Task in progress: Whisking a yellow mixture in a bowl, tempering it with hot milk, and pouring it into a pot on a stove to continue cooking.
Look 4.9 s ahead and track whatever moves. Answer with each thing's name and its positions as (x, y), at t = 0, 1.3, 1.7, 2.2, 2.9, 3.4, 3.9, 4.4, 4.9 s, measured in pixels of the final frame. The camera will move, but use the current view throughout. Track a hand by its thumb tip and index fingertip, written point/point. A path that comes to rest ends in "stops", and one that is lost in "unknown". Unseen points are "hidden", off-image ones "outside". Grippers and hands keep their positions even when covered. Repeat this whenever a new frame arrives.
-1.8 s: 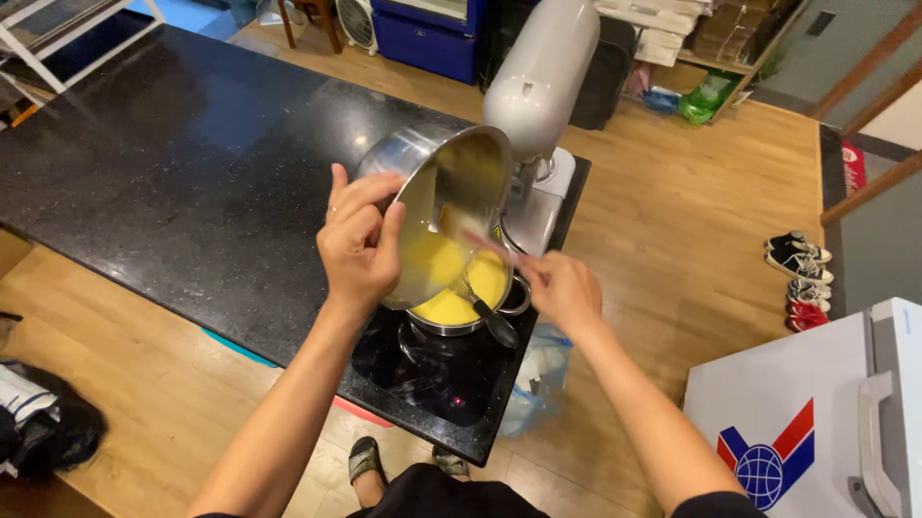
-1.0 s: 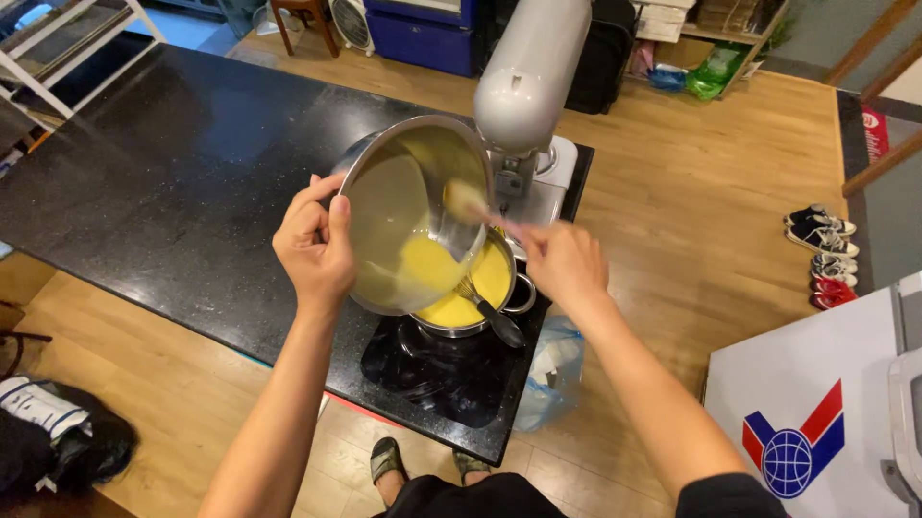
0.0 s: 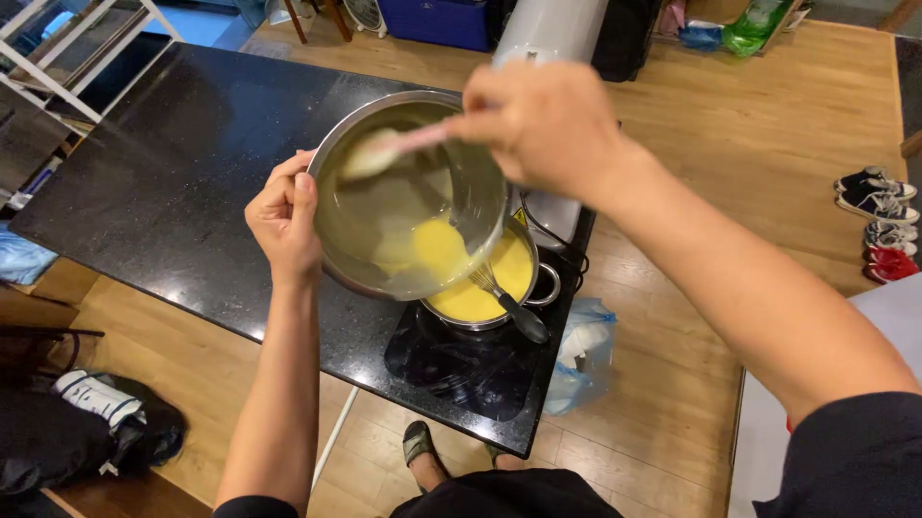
stainless steel mixing bowl: (408, 196) (414, 193) (415, 192) (414, 187) (415, 190) (420, 190) (426, 208) (409, 191) (418, 187)
pink-handled spatula: (411, 141) (389, 139) (424, 154) (436, 157) (434, 147) (419, 212) (424, 144) (430, 157) (415, 197)
left hand: (303, 177)/(312, 211) (323, 159)/(322, 202) (316, 167)/(321, 207) (322, 164)/(321, 205) (348, 157)/(334, 206) (363, 158)/(340, 209) (369, 175)/(348, 225) (357, 163)/(335, 216) (363, 162)/(343, 218)
right hand: (479, 116)/(452, 129) (408, 131)/(408, 150) (439, 170)/(437, 178) (464, 154)/(474, 167) (458, 146)/(484, 161) (451, 214)/(456, 219) (457, 149)/(457, 154) (466, 160)/(471, 165) (453, 187)/(458, 196)

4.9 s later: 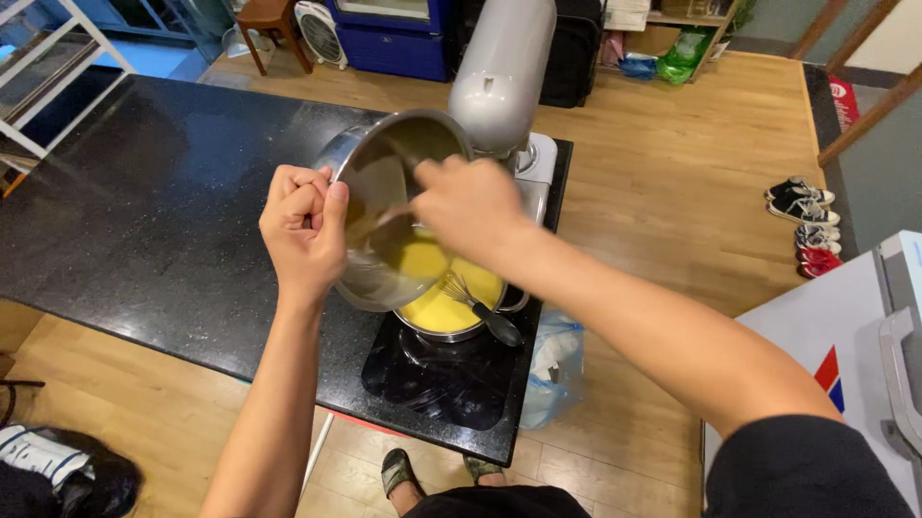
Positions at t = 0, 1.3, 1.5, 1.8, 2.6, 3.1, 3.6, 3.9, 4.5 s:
pink-handled spatula: (392, 214) (439, 144) (455, 161) (437, 220) (481, 267) (472, 262) (439, 237) (476, 271) (440, 261)
left hand: (342, 182)/(324, 235) (364, 186)/(336, 242) (379, 202)/(348, 256) (368, 200)/(338, 254) (400, 229)/(385, 256) (393, 232)/(379, 261) (379, 243)/(364, 274) (379, 242)/(366, 272) (365, 236)/(354, 270)
right hand: (427, 204)/(432, 212) (472, 159)/(459, 157) (495, 181)/(482, 179) (483, 232)/(471, 232) (531, 285)/(530, 291) (508, 284)/(494, 278) (482, 251)/(476, 251) (519, 277)/(512, 278) (486, 263)/(491, 267)

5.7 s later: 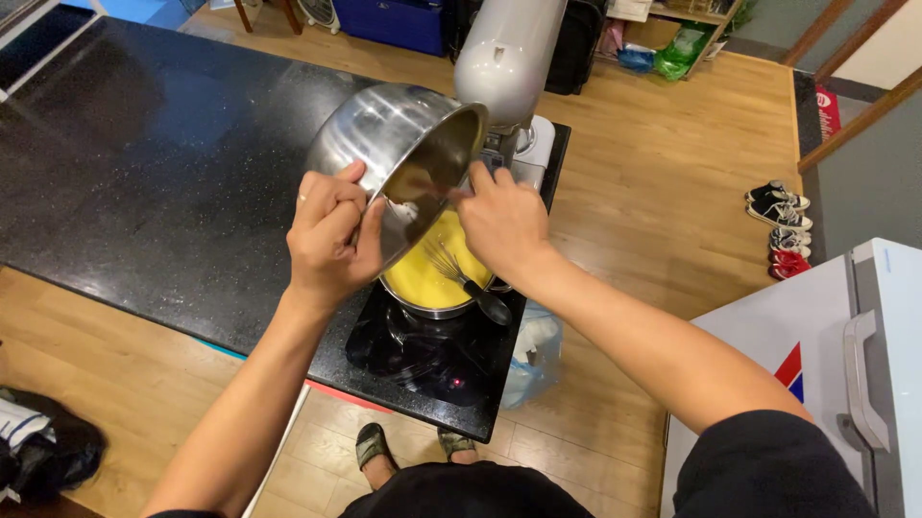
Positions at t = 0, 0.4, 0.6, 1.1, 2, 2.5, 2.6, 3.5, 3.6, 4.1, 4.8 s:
stainless steel mixing bowl: (398, 164) (385, 161) (403, 165) (394, 162) (385, 166) (395, 158) (396, 156) (383, 162) (369, 167) (374, 163) (359, 153)
pink-handled spatula: (442, 191) (473, 228) (446, 177) (456, 192) (472, 230) (508, 222) (507, 232) (511, 245) (510, 233) (468, 250) (498, 249)
left hand: (380, 193)/(363, 228) (374, 189)/(359, 220) (386, 194)/(369, 227) (386, 192)/(370, 224) (373, 204)/(360, 235) (371, 206)/(356, 241) (373, 205)/(355, 242) (333, 191)/(318, 243) (311, 183)/(298, 242) (320, 181)/(313, 241) (315, 184)/(314, 242)
right hand: (469, 204)/(465, 202) (514, 241)/(502, 241) (476, 195)/(465, 190) (497, 206)/(490, 209) (512, 252)/(496, 247) (546, 238)/(539, 225) (537, 243)/(531, 229) (550, 262)/(543, 249) (546, 252)/(541, 238) (508, 260)/(503, 246) (538, 272)/(534, 258)

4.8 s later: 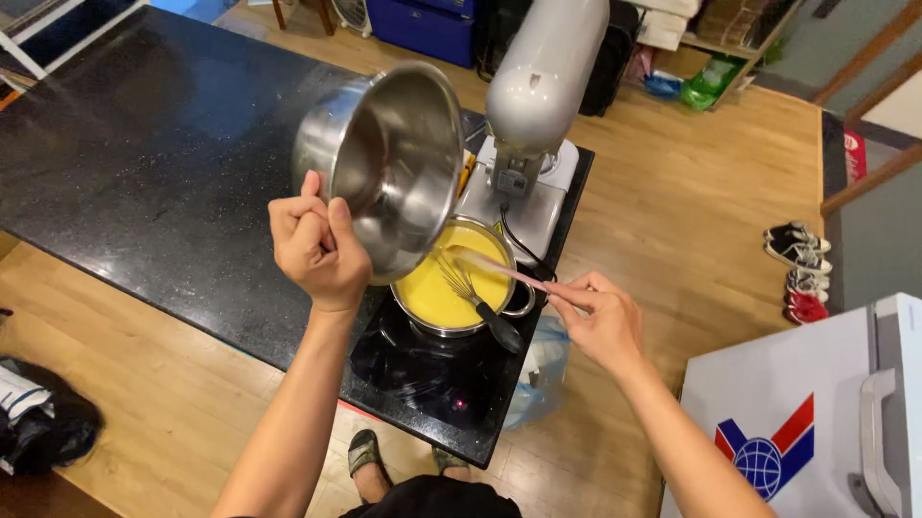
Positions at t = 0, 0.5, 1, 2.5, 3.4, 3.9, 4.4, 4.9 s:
stainless steel mixing bowl: (382, 170) (404, 178) (402, 173) (412, 183) (417, 182) (389, 175) (385, 183) (340, 151)
pink-handled spatula: (511, 273) (437, 235) (492, 237) (463, 202) (471, 264) (508, 252) (492, 258) (489, 287)
left hand: (336, 198)/(328, 255) (361, 213)/(352, 267) (355, 203)/(345, 252) (382, 226)/(372, 257) (371, 216)/(356, 263) (307, 202)/(304, 252) (289, 196)/(293, 248) (266, 172)/(281, 217)
right hand: (550, 300)/(547, 286) (483, 253)/(473, 255) (530, 239)/(525, 239) (516, 227)/(512, 223) (526, 272)/(513, 259) (562, 264)/(550, 249) (537, 272)/(528, 260) (516, 314)/(516, 297)

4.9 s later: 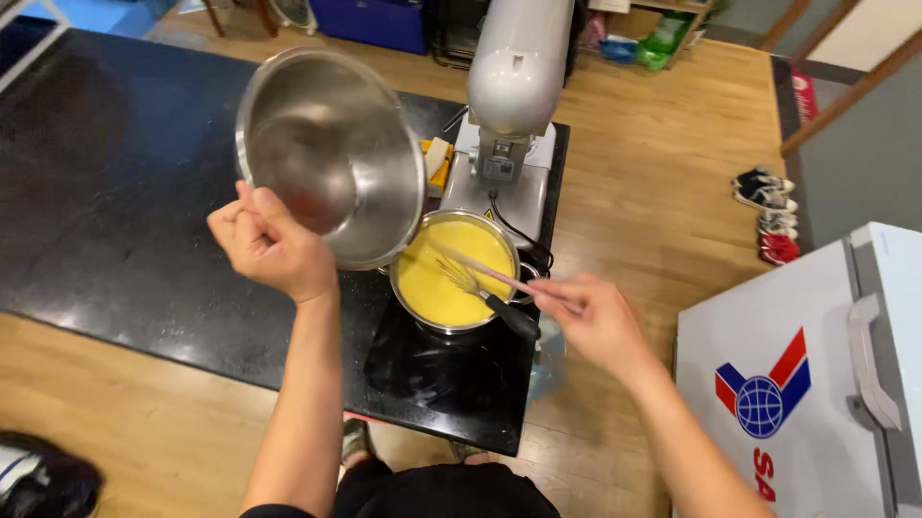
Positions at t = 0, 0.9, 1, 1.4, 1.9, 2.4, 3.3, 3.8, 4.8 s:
stainless steel mixing bowl: (331, 158) (303, 247) (295, 234) stops
pink-handled spatula: (497, 275) (317, 290) (280, 283) (296, 272) stops
black-handled wire whisk: (490, 299) (490, 299) (490, 299) (490, 299) (490, 299) (490, 299) (522, 295) (517, 257) (540, 270)
left hand: (259, 192)/(282, 238) (231, 273)/(248, 289) (226, 256)/(247, 283) (265, 337)/(263, 356) (413, 400)/(419, 378) (422, 420)/(432, 380) (396, 349)/(400, 335) (395, 258)/(395, 279) (397, 255)/(393, 274)
right hand: (537, 302)/(533, 285) (273, 307)/(296, 300) (235, 317)/(263, 307) (432, 416)/(472, 400) (461, 449)/(494, 394) (507, 371)/(540, 354) (557, 251)/(560, 287) (546, 228)/(547, 261) (559, 214)/(568, 236)

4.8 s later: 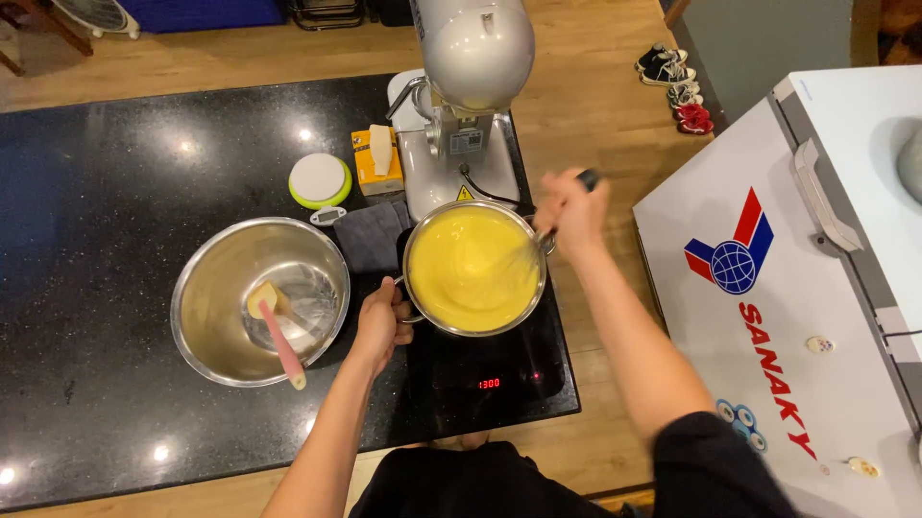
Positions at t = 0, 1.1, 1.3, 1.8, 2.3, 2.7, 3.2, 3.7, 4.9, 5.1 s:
black-handled wire whisk: (543, 237) (541, 231) (520, 251) (511, 223) (543, 214) (526, 220) (523, 246) (500, 244) (505, 237) (534, 219)
right hand: (544, 176)/(561, 195) (542, 169)/(562, 195) (522, 197)/(544, 221) (527, 177)/(547, 207) (548, 151)/(560, 184) (573, 161)/(555, 195) (511, 204)/(537, 224) (497, 215)/(524, 236) (502, 205)/(527, 229) (528, 172)/(555, 200)

